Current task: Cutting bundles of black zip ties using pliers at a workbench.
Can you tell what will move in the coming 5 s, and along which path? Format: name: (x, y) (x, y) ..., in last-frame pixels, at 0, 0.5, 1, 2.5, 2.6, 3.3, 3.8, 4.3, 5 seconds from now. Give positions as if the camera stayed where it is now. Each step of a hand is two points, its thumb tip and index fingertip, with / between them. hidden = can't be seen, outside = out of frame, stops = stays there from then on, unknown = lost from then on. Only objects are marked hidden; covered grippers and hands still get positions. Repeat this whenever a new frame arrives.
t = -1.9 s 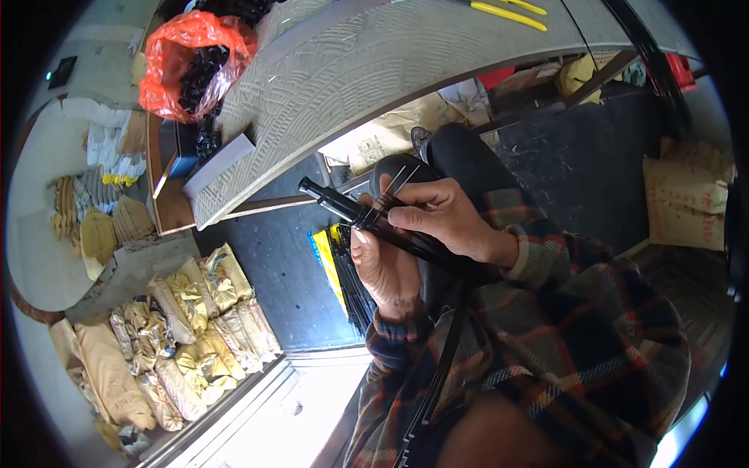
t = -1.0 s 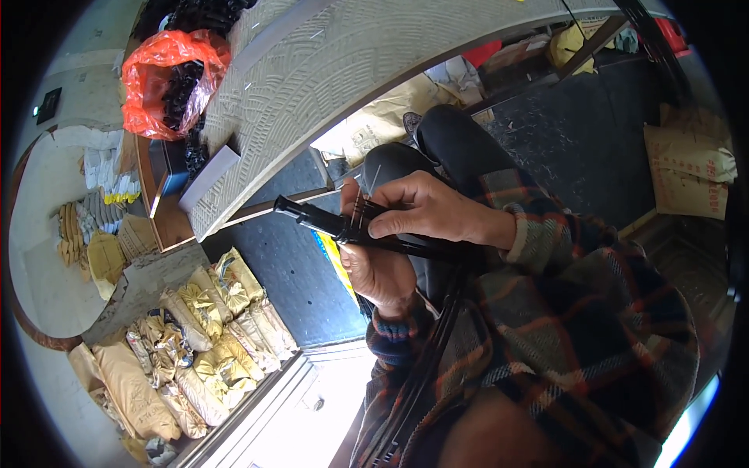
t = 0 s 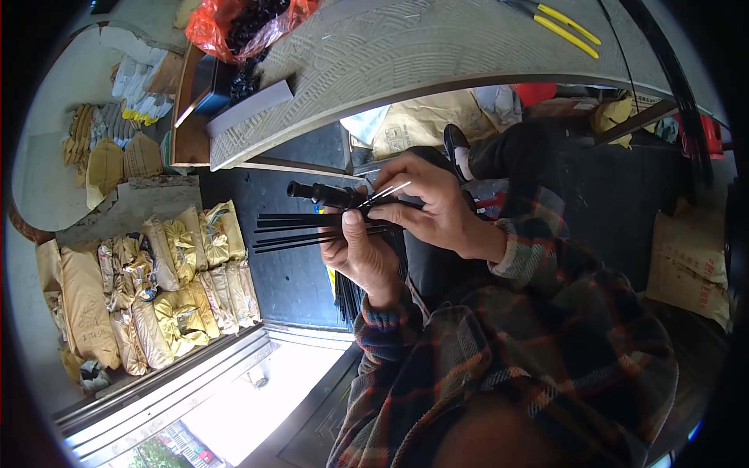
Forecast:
black umbrella rib bundle with wired plastic hub: (355, 205) (358, 200) (361, 206) (364, 239) (364, 239) (387, 193) (388, 224) (425, 225) (453, 258)
yellow-handled cutting pliers: (544, 16) (544, 16) (544, 16) (544, 16) (544, 16) (539, 11) (489, 103) (509, 191) (542, 249)
left hand: (350, 215)/(340, 194) (351, 204)/(347, 180) (348, 211)/(349, 189) (350, 261)/(378, 220) (354, 262)/(379, 220) (424, 178)/(402, 166) (426, 207)/(410, 205) (453, 219)/(433, 208) (476, 263)/(459, 226)
right hand: (376, 213)/(379, 197) (375, 206)/(376, 195) (380, 210)/(384, 198) (388, 245)/(390, 211) (389, 244)/(391, 210) (515, 32)/(522, 21) (514, 129)/(504, 111) (513, 152)/(516, 156) (569, 274)/(566, 255)

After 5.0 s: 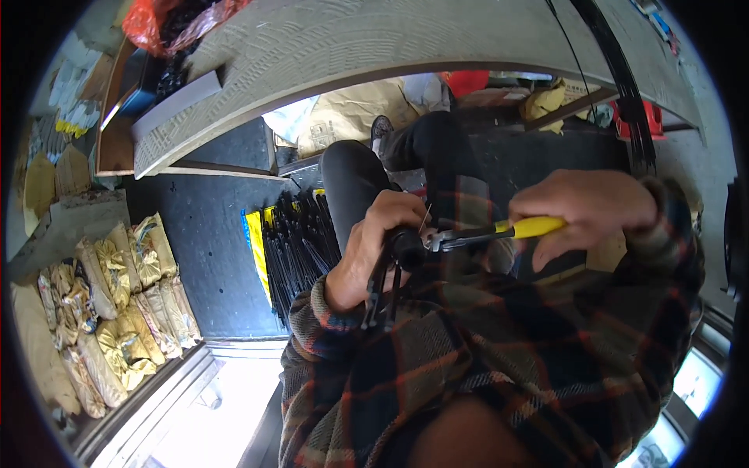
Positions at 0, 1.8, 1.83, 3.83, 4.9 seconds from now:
black umbrella rib bundle with wired plastic hub: (404, 248) (434, 242) (433, 240) (372, 177) (308, 179)
yellow-handled cutting pliers: (501, 230) (511, 250) (511, 247) (441, 25) (431, 10)
left hand: (427, 252)/(408, 214) (450, 273)/(464, 222) (451, 271)/(462, 221) (418, 217)/(348, 136) unknown
right hand: (530, 253)/(522, 235) (542, 267)/(499, 257) (545, 265)/(498, 251) (447, 55)/(457, 31) outside

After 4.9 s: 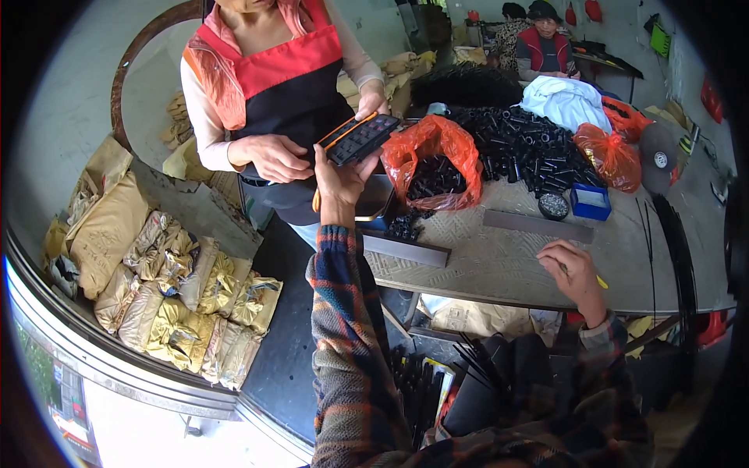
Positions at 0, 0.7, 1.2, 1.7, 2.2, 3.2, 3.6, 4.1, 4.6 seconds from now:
black and orange memory card case: (357, 139) (373, 198) (376, 350) (372, 406) (369, 408) (379, 398) (368, 396) (342, 390) (323, 360)
small memory card: hidden (404, 186) (404, 186) (404, 186) hidden hidden hidden (435, 348) (363, 211)
left hand: (314, 142)/(351, 132) (341, 210)/(364, 194) (337, 377)/(352, 350) (363, 427)/(360, 408) (384, 431)/(346, 428) (380, 419)/(360, 420) (367, 420)/(368, 411) (372, 409)/(332, 402) (313, 368)/(325, 350)
right hand: (550, 258)/(548, 253) (534, 285)/(533, 279) (515, 344)/(521, 323) (425, 403)/(420, 398) (418, 398)/(420, 393) (423, 395)/(420, 388) (417, 388)/(414, 383) (396, 369)/(393, 366) (347, 231)/(351, 236)

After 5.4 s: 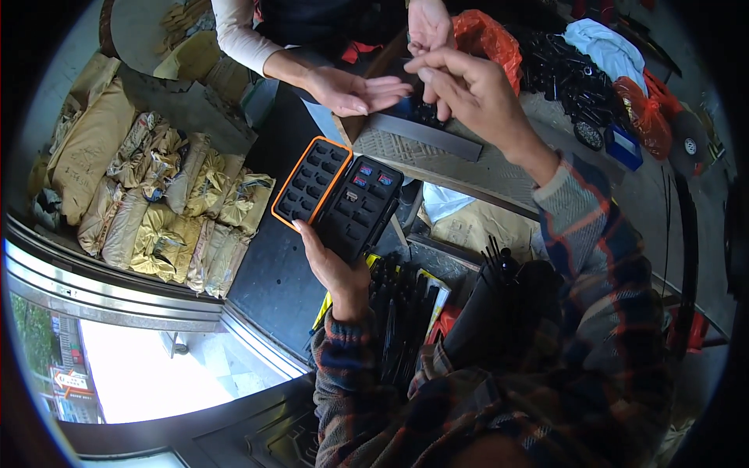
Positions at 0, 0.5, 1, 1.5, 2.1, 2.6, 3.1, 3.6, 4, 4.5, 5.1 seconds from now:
black umbrella rib bundle with wired plastic hub: (501, 267) (501, 267) (501, 267) (494, 289) (506, 297) (496, 297) (494, 326) (495, 320) (487, 313) (481, 314) (492, 335)
yellow-handled cutting pliers: (604, 203) (604, 203) (604, 203) (604, 203) (604, 203) (604, 195) (556, 290) (562, 293) (572, 303) (561, 310) (567, 347)
black and orange memory card case: (337, 197) (335, 125) (393, 46) outside hidden hidden hidden hidden hidden hidden hidden
left hand: (292, 225)/(312, 198) (269, 147)/(291, 134) (335, 186)/(354, 174) (510, 298)/(506, 272) (539, 301)/(538, 294) (532, 303)/(527, 295) (533, 325)/(529, 314) (529, 319)/(524, 310) (525, 316)/(521, 304) (518, 314)/(515, 295) (525, 360)/(535, 317)
right hand: (425, 78)/(412, 72) (578, 194)/(565, 186) (660, 263)/(663, 258) (512, 313)/(513, 294) (546, 297)/(548, 278) (602, 205)/(612, 204) (536, 334)/(560, 290) (546, 316)/(557, 305) (572, 302)/(575, 279) (561, 306)/(566, 295) (580, 376)/(554, 349)

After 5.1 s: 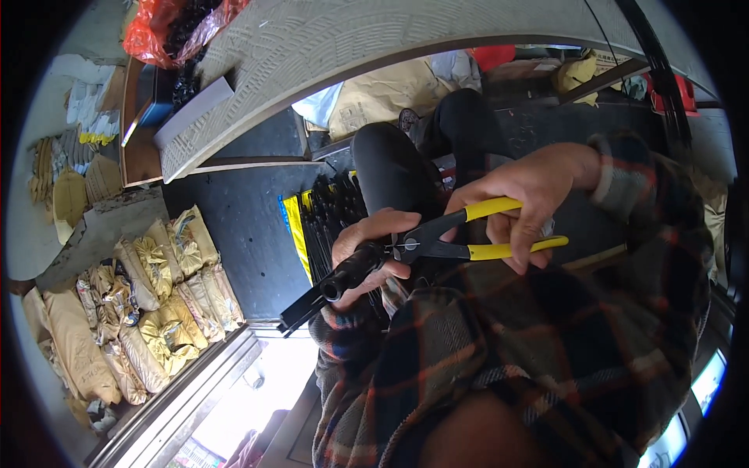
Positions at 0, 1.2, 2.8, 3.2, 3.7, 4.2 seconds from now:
black umbrella rib bundle with wired plastic hub: (365, 259) (355, 222) (335, 221) (328, 220) (358, 184) (345, 163)
yellow-handled cutting pliers: (470, 232) (443, 172) (433, 198) (424, 198) outside outside
left hand: (409, 281)/(401, 211) (400, 228)/(386, 182) (321, 255)/(371, 196) (317, 245)/(368, 195) (343, 190)/(380, 157) (338, 163)/(373, 142)
right hand: (516, 271)/(461, 235) (487, 169)/(464, 146) (471, 209)/(450, 180) (456, 217)/(429, 178) outside outside

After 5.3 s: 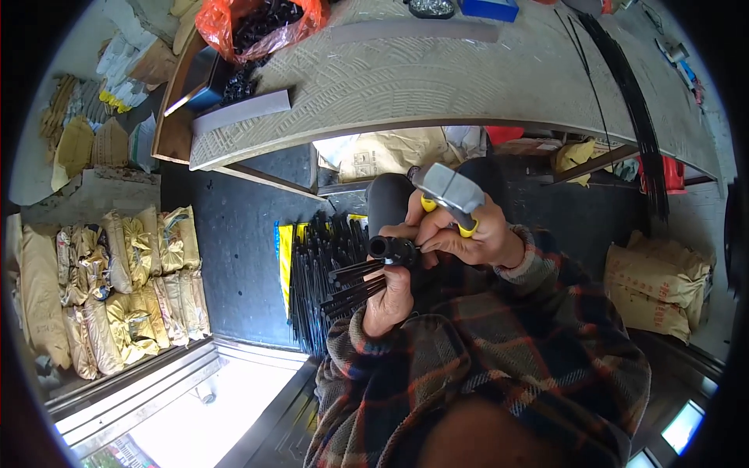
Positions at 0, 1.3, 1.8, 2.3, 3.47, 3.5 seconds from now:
black umbrella rib bundle with wired plastic hub: (398, 253) (362, 249) (378, 250) (380, 241) (349, 263) (337, 253)
yellow-handled cutting pliers: (449, 204) (456, 212) (457, 211) (454, 218) (440, 73) (456, 64)
left hand: (391, 276)/(424, 232) (344, 263)/(389, 227) (365, 268)/(400, 216) (368, 260)/(401, 210) (328, 278)/(353, 209) (297, 280)/(322, 209)
right hand: (424, 260)/(420, 232) (472, 214)/(461, 201) (482, 198)/(479, 176) (481, 217)/(473, 201) (442, 106)/(444, 73) (439, 145)/(438, 115)

